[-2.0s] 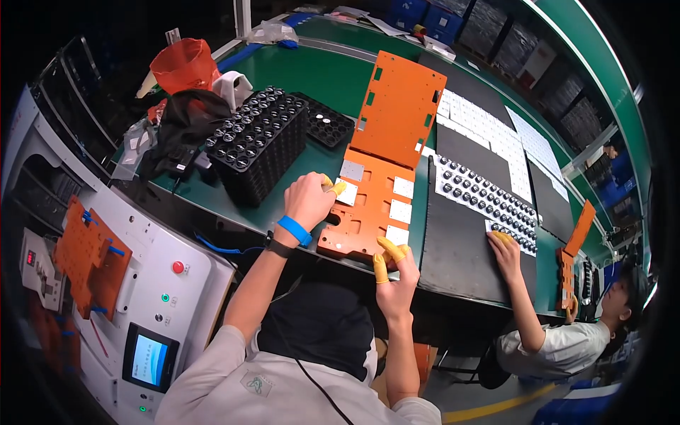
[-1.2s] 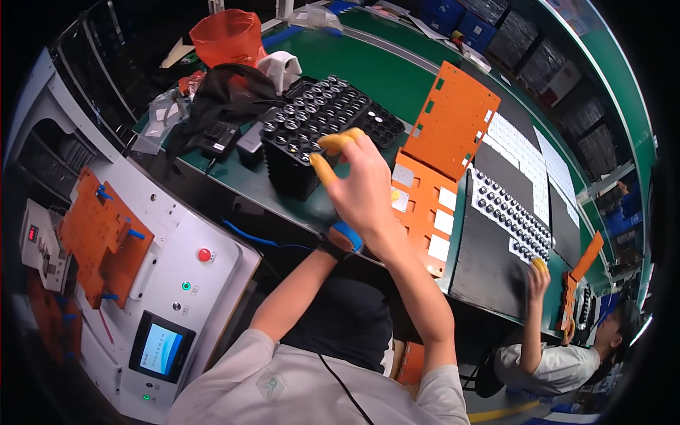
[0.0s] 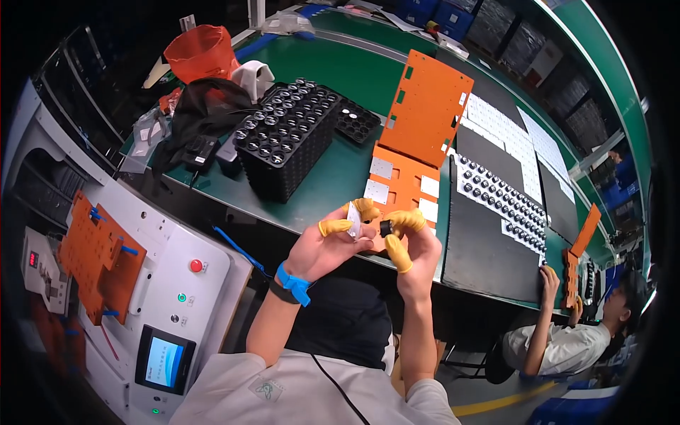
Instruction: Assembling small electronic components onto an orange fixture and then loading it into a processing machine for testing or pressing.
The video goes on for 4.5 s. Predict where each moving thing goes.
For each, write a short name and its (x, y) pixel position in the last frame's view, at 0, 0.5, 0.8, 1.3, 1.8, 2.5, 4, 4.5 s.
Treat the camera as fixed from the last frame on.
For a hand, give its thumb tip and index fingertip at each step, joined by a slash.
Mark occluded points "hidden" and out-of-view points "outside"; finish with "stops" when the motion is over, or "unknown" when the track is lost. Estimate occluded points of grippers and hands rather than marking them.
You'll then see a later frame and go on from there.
small white square board: (354, 219) (365, 238) (373, 244) (376, 251) (375, 248) (377, 244) (359, 216) (354, 217)
small black round lens: (387, 227) (379, 243) (383, 246) (383, 249) hidden hidden hidden hidden
left hand: (344, 214)/(368, 202) (353, 246)/(370, 215) (384, 273)/(375, 221) (385, 271)/(378, 230) (382, 253)/(376, 224) (368, 244)/(364, 230) (351, 213)/(341, 214) (348, 214)/(339, 216)
right hand: (382, 235)/(389, 221) (377, 256)/(385, 235) (381, 257)/(388, 238) (385, 262)/(393, 243) (378, 266)/(389, 239) (380, 259)/(391, 243) (404, 255)/(408, 240) (412, 260)/(418, 243)

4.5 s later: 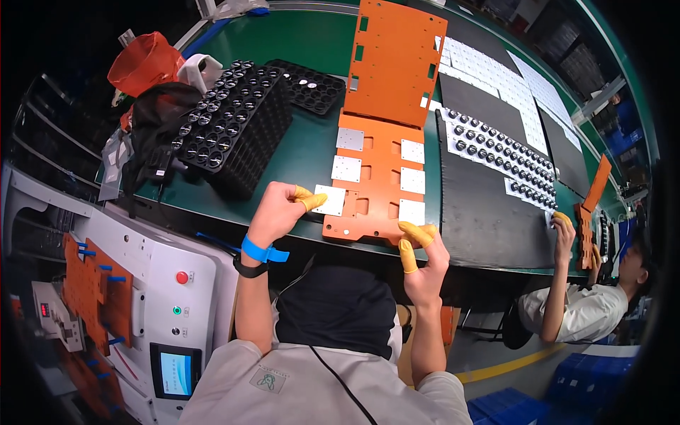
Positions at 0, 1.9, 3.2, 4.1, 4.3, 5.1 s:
orange hinged fixture: (384, 131) (384, 131) (378, 181) (371, 184) (377, 179) (125, 280)
left hand: (321, 198)/(313, 201) (336, 201)/(323, 205) (327, 186)/(319, 220) (345, 193)/(332, 223) (351, 205)/(332, 223) (205, 402)/(160, 369)
right hand: (399, 243)/(403, 224) (427, 129)/(442, 114) (391, 243)/(401, 202) (430, 212)/(435, 180) (440, 194)/(435, 179) (267, 273)/(263, 215)

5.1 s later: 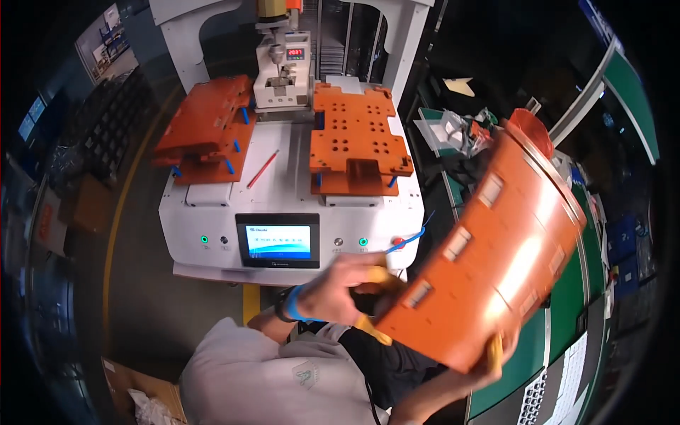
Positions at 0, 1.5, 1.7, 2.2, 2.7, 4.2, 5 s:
orange hinged fixture: (494, 255) (359, 114) stops
orange hinged fixture: (204, 119) (204, 119) (204, 119) (204, 119) (198, 128) (494, 311) (513, 355)
left hand: (387, 339)/(399, 284) (309, 158)/(286, 139) (274, 171)/(259, 155) (188, 187)/(189, 173) (173, 147)/(187, 167) (407, 291)/(444, 279) (485, 356)/(492, 342)
right hand: (496, 340)/(513, 318) (352, 265)/(359, 239) (354, 273)/(356, 247) (371, 251)/(374, 240) (396, 245)/(400, 238) (472, 356)/(488, 336) (516, 381)/(515, 375)

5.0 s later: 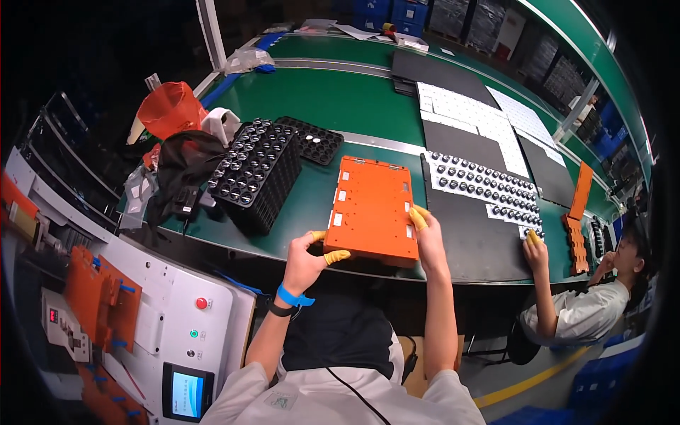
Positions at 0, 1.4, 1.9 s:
orange hinged fixture: (373, 209) (393, 184) (391, 184)
left hand: (346, 257)/(337, 239) (351, 266)/(335, 246) (359, 261)/(335, 245)
right hand: (411, 211)/(405, 206) (424, 135)/(430, 132) (421, 191)/(428, 196)

